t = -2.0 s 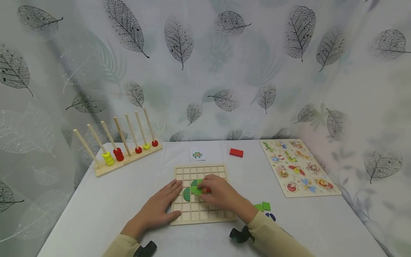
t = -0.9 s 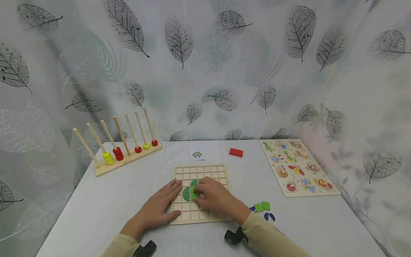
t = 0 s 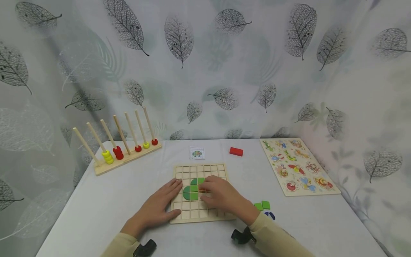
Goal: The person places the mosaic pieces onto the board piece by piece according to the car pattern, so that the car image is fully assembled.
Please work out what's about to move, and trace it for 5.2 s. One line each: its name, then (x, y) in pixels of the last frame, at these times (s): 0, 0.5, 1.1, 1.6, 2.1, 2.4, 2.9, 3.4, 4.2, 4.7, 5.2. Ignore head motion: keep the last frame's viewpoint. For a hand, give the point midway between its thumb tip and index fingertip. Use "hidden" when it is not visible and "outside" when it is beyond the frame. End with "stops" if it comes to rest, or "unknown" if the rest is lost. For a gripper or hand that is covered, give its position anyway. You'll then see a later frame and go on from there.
light green square tile: (258, 206) (258, 206) (258, 206) (258, 206) (258, 206) (258, 206) (259, 207) (258, 206) (257, 203) (255, 192) (243, 184)
right hand: (202, 195) (231, 191) (252, 192) (258, 198) (261, 206) (261, 210) (259, 211) (259, 210) (259, 207) (256, 194) (244, 188)

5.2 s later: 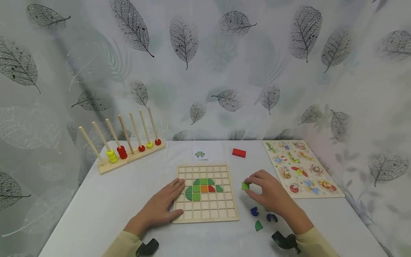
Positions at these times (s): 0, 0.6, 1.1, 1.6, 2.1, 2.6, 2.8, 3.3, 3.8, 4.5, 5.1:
light green square tile: (246, 186) (231, 183) (223, 182) (216, 185) (211, 187) (208, 190) (207, 191) (205, 195) stops
right hand: (247, 189) (233, 186) (225, 186) (218, 188) (213, 190) (210, 192) (209, 194) (206, 197) (206, 198) (213, 192) (240, 187)

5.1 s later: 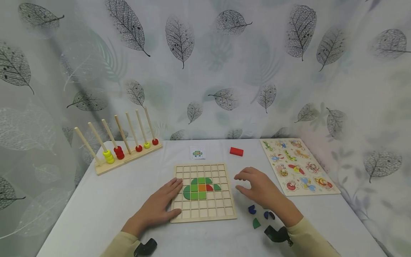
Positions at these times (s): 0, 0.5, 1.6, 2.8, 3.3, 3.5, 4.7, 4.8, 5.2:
light green square tile: (266, 205) (266, 205) (266, 205) (266, 203) (264, 200) (260, 199) (241, 187) (239, 186) (230, 187)
right hand: (237, 186) (246, 185) (261, 194) (267, 205) (265, 203) (263, 200) (243, 189) (241, 189) (232, 189)

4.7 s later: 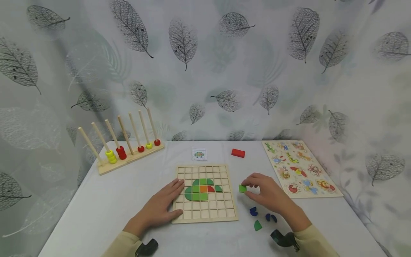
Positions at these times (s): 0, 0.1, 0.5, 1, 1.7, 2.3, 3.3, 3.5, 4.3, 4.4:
light green square tile: (243, 188) (240, 188) (231, 188) (222, 189) (214, 193) (211, 195) stops
right hand: (245, 191) (243, 191) (234, 190) (225, 191) (216, 195) (214, 197) (240, 189) (248, 191) (260, 210) (259, 214)

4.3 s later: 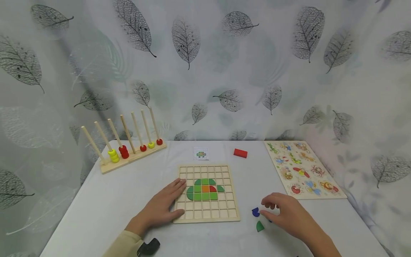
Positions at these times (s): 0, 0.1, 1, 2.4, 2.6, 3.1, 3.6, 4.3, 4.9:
dark green quarter-circle tile: (260, 226) (260, 226) (258, 226) (254, 218) (254, 210) (244, 198) (235, 192) (224, 191) (221, 194)
right hand: (262, 211) (262, 215) (259, 232) (254, 220) (254, 213) (244, 200) (235, 195) (225, 194) (223, 197)

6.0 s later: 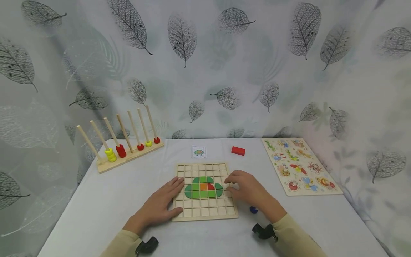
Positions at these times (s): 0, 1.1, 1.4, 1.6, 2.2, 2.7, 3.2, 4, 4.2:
blue semicircle tile: hidden (254, 207) (254, 207) (254, 207) (252, 203) (254, 202) (255, 203) (251, 195) (246, 192)
blue semicircle tile: (253, 211) (253, 211) (253, 211) (253, 211) (250, 207) (249, 203) stops
right hand: (228, 188) (254, 201) (255, 209) (254, 212) (252, 207) (255, 205) (254, 207) (252, 198) (248, 195)

